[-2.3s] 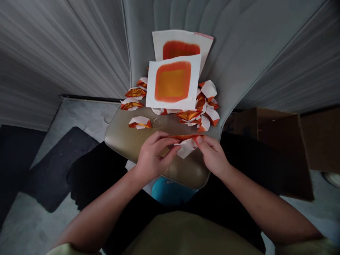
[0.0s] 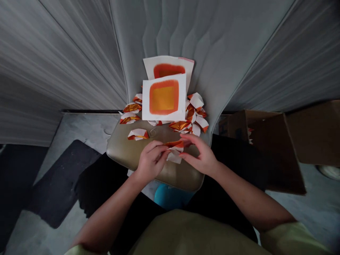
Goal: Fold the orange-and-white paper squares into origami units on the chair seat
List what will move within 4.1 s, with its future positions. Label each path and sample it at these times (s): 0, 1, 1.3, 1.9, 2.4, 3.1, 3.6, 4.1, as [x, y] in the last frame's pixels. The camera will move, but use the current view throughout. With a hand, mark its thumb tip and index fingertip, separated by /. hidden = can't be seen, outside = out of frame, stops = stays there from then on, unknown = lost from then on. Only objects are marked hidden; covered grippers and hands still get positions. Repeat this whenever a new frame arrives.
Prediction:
orange-and-white folded paper: [175, 150] [171, 145] [170, 146] [172, 146] [171, 148] [172, 146] [174, 144] [174, 143]
left hand: [168, 150]/[170, 150] [167, 142]/[164, 149] [165, 141]/[163, 151] [167, 144]/[165, 152] [170, 142]/[169, 146] [171, 145]/[168, 150] [171, 144]/[169, 152] [170, 144]/[169, 149]
right hand: [178, 153]/[178, 136] [173, 142]/[169, 140] [173, 141]/[170, 142] [180, 135]/[173, 143] [181, 134]/[173, 138] [173, 140]/[171, 138] [175, 139]/[173, 135] [175, 137]/[173, 134]

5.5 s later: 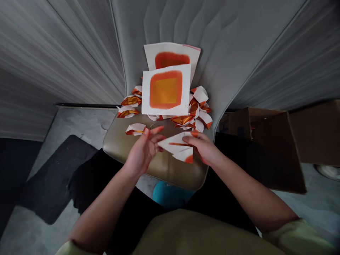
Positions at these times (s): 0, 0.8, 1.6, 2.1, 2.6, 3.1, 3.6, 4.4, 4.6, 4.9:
orange-and-white folded paper: [178, 147] [175, 138] [176, 146] [178, 144] [178, 147] [168, 137] [172, 138] [177, 138] [175, 136] [173, 136]
left hand: [148, 125]/[165, 130] [168, 141]/[166, 138] [169, 154]/[178, 151] [177, 152]/[172, 144] [174, 146]/[165, 130] [164, 139]/[154, 126] [169, 144]/[169, 140] [173, 154]/[177, 149] [176, 152]/[176, 151] [169, 143]/[168, 155]
right hand: [181, 139]/[179, 139] [178, 144]/[174, 126] [179, 139]/[174, 131] [176, 147]/[171, 137] [182, 141]/[173, 137] [175, 149]/[175, 124] [180, 136]/[176, 127] [184, 132]/[185, 134] [184, 134]/[183, 133] [184, 137]/[178, 133]

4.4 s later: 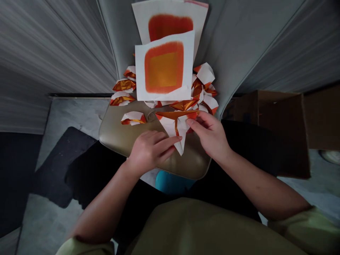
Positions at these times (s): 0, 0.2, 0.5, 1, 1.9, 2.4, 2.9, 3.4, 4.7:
orange-and-white folded paper: [177, 126] [175, 124] [173, 124] [170, 126] [167, 125] [173, 123] [174, 130] [177, 136] [177, 133]
left hand: [173, 145]/[178, 138] [177, 142]/[177, 141] [168, 132]/[167, 145] [169, 128]/[168, 137] [167, 126]/[162, 130] [175, 135]/[174, 125] [172, 134]/[169, 130] [171, 136]/[172, 134] [173, 133]/[169, 129]
right hand: [186, 119]/[187, 122] [185, 122]/[184, 120] [185, 125]/[178, 120] [187, 127]/[174, 124] [185, 128]/[170, 128] [183, 127]/[176, 123] [181, 131]/[175, 128] [180, 133]/[177, 129] [178, 133]/[175, 124]

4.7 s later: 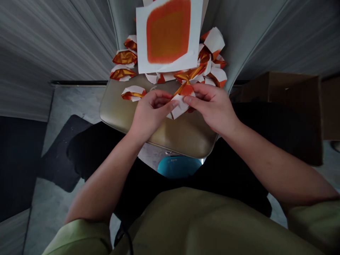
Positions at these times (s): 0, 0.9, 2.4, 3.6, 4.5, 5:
orange-and-white folded paper: [180, 101] [181, 96] [177, 103] [175, 107] [179, 104] [176, 101]
left hand: [177, 103]/[171, 97] [176, 100]/[173, 97] [174, 101]/[170, 103] [173, 102]/[172, 105] [180, 100]/[179, 98] [181, 101]/[173, 93]
right hand: [182, 96]/[178, 91] [178, 102]/[176, 93] [180, 99]/[177, 103] [175, 105]/[185, 119] [178, 99]/[182, 98] [182, 94]/[177, 93]

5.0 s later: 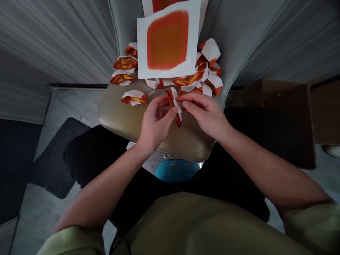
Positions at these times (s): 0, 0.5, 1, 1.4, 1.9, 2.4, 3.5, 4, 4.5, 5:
orange-and-white folded paper: [175, 106] [174, 104] [175, 101] [176, 103] [175, 93] [172, 92] [171, 96] [190, 93] [188, 112] [174, 105]
left hand: [179, 106]/[172, 98] [172, 102]/[163, 92] [185, 114]/[172, 99] [174, 117]/[174, 101] [170, 107]/[175, 92] [166, 102]/[169, 85] [165, 103]/[168, 83] [183, 114]/[158, 74] [182, 100]/[186, 99] [172, 99]/[170, 89]
right hand: [181, 100]/[176, 98] [180, 104]/[177, 107] [179, 103]/[178, 106] [175, 110]/[176, 113] [172, 100]/[176, 108] [170, 97]/[170, 105] [174, 100]/[172, 102] [191, 95]/[188, 92] [190, 113]/[182, 103] [190, 108]/[180, 87]

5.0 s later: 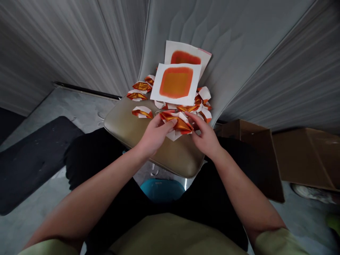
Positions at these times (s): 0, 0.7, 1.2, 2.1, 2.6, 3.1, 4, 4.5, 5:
orange-and-white folded paper: [177, 124] [178, 126] [186, 119] [188, 118] [187, 121] [185, 124] [187, 128] [182, 130] [180, 136]
left hand: [177, 119]/[176, 112] [177, 120]/[178, 114] [174, 117]/[176, 113] [177, 128]/[183, 125] [176, 128]/[178, 125] [176, 129]/[179, 125] [181, 142]/[181, 141] [169, 125]/[169, 122] [175, 130]/[174, 116]
right hand: [188, 129]/[184, 112] [181, 130]/[181, 117] [191, 120]/[185, 115] [190, 121]/[186, 116] [189, 120]/[186, 116] [187, 119]/[182, 119] [196, 114]/[189, 118] [196, 114]/[186, 120] [192, 116]/[182, 122]

